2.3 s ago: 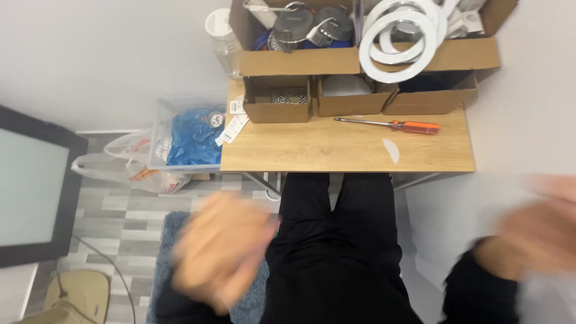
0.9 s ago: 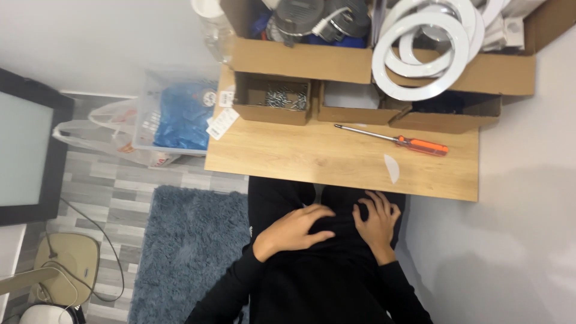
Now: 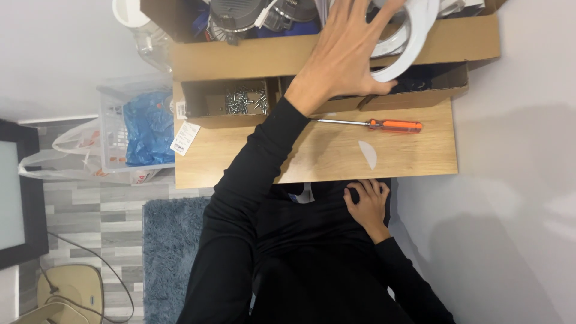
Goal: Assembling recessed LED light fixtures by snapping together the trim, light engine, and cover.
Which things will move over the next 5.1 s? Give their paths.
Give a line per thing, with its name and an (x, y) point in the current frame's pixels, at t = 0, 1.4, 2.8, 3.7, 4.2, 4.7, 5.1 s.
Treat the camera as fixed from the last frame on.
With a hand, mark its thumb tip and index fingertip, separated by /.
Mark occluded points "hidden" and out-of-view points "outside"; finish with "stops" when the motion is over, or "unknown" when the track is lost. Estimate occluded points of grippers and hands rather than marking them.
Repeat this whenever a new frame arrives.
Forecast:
white trim ring: (389, 31) (312, 159) (308, 156) stops
frosted diffuser disc: (308, 86) (308, 86) (308, 86) (300, 81) (296, 79) (308, 128) (313, 156)
small cardboard box of diffuser discs: (333, 99) (333, 99) (333, 99) (333, 99) (319, 94) stops
left hand: (394, 82)/outside (325, 198)/(295, 142) (325, 189)/(292, 140) (326, 189)/(294, 139) (327, 189)/(293, 139) (324, 190)/(294, 140) (319, 183)/(294, 141)
right hand: (347, 189)/(349, 188) (332, 179)/(333, 180) (293, 78)/(328, 106) (302, 94)/(323, 91) (290, 100)/(299, 62) (307, 158)/(312, 111) (312, 181)/(314, 150)

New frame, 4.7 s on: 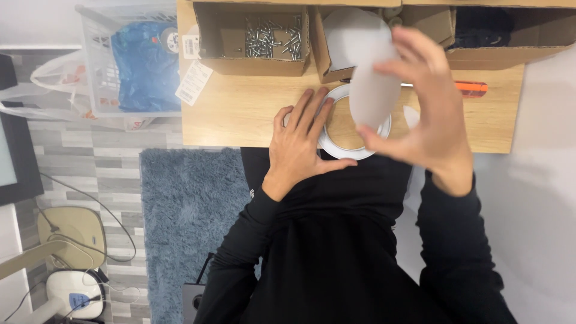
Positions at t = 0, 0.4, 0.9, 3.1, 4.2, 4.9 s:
frosted diffuser disc: (374, 88) (357, 122) (353, 121) (353, 126) stops
gray LED light engine: hidden hidden hidden hidden (405, 206) (363, 234)
right hand: (354, 125)/(376, 65) (344, 150)/(353, 114) (339, 145)/(349, 112) (340, 148)/(358, 117) (397, 219)/(430, 195) (393, 243)/(385, 201)

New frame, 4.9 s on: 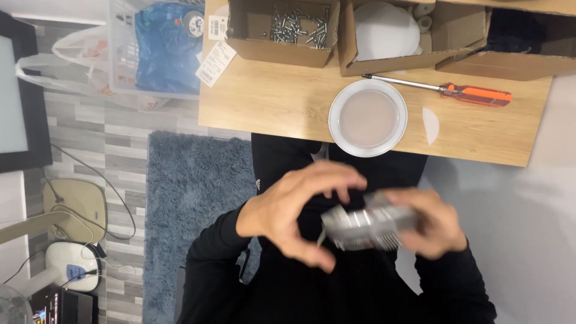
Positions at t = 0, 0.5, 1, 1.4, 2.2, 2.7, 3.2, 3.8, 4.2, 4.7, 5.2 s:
gray LED light engine: (369, 227) (347, 156) (285, 84) (268, 96) (381, 133) (382, 121) (378, 118) stops
left hand: (331, 269)/(353, 179) (347, 167)/(340, 116) (255, 101)/(216, 37) (220, 106)/(207, 52) (355, 127)/(347, 104) (368, 131)/(364, 95) (360, 128)/(363, 94) (356, 125)/(358, 96) (355, 126)/(357, 98) (356, 125)/(354, 98) (387, 149)/(397, 97)
right hand: (398, 238)/(395, 195) (365, 188)/(377, 136) (269, 211)/(264, 186) (285, 194)/(279, 186) (381, 172)/(430, 125) (392, 140)/(417, 104) (392, 129)/(404, 103) (386, 127)/(395, 103) (385, 127)/(394, 103) (382, 127)/(393, 103) (380, 128)/(393, 108)

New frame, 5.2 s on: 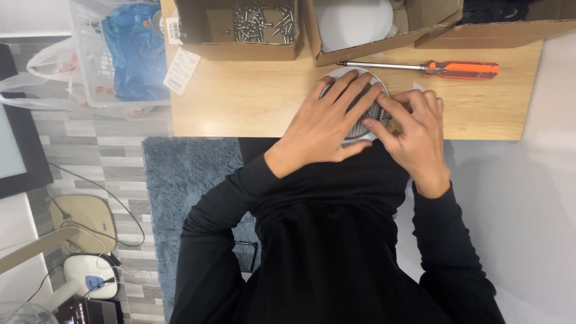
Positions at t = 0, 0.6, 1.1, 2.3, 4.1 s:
white trim ring: (352, 105) (354, 106) (357, 113) (378, 171) (129, 51)
gray LED light engine: (356, 108) (356, 107) (358, 112) (363, 172) hidden
translucent half-moon plastic scrap: hidden hidden (440, 97) (431, 110) (431, 110)
left hand: (373, 142)/(378, 87) (368, 137)/(384, 85) (373, 141)/(388, 90) (373, 199)/(379, 140) (84, 49)/(104, 47)
right hand: (364, 121)/(375, 97) (396, 115)/(413, 95) (396, 138)/(413, 107) (380, 204)/(402, 117) (319, 136)/(329, 115)

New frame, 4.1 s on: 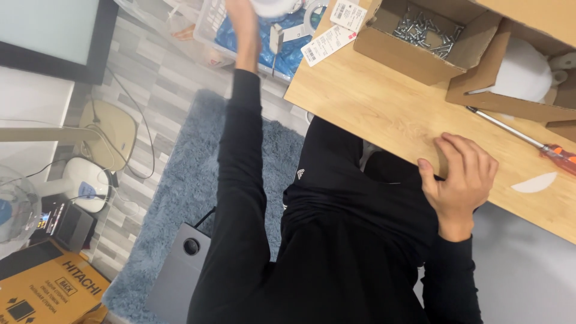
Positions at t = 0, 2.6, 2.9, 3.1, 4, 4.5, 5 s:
white trim ring: hidden hidden outside (511, 160) (450, 163) (456, 160) (454, 159)
frosted diffuser disc: (532, 75) (532, 75) (532, 75) (532, 75) (503, 76) (496, 77) (492, 76)
right hand: (423, 155)/(438, 142) (421, 154)/(439, 143) (521, 156)/(532, 143) outside (519, 50)/(545, 109) (505, 48)/(510, 66) (494, 50)/(507, 55)

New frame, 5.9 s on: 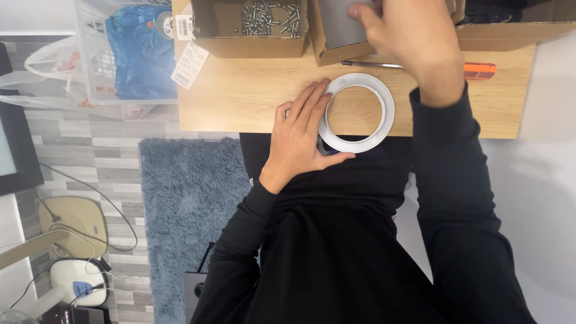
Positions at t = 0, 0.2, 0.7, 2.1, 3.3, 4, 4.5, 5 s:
frosted diffuser disc: (349, 20) (358, 11) (373, 102) (357, 113) (354, 115) (354, 115) hidden hidden
gray LED light engine: hidden hidden hidden hidden hidden hidden (375, 95) (365, 111)
left hand: (358, 154)/(330, 97) (357, 155)/(330, 97) (361, 149)/(343, 87) (364, 148)/(360, 103) unknown
right hand: (355, 8)/(377, 12) (375, 8)/(379, 9) (389, 101)/(404, 80) (471, 84)/(455, 69) (460, 80)/(441, 67) (467, 82)/(440, 73) (470, 102)/(456, 81) (387, 111)/(393, 90)

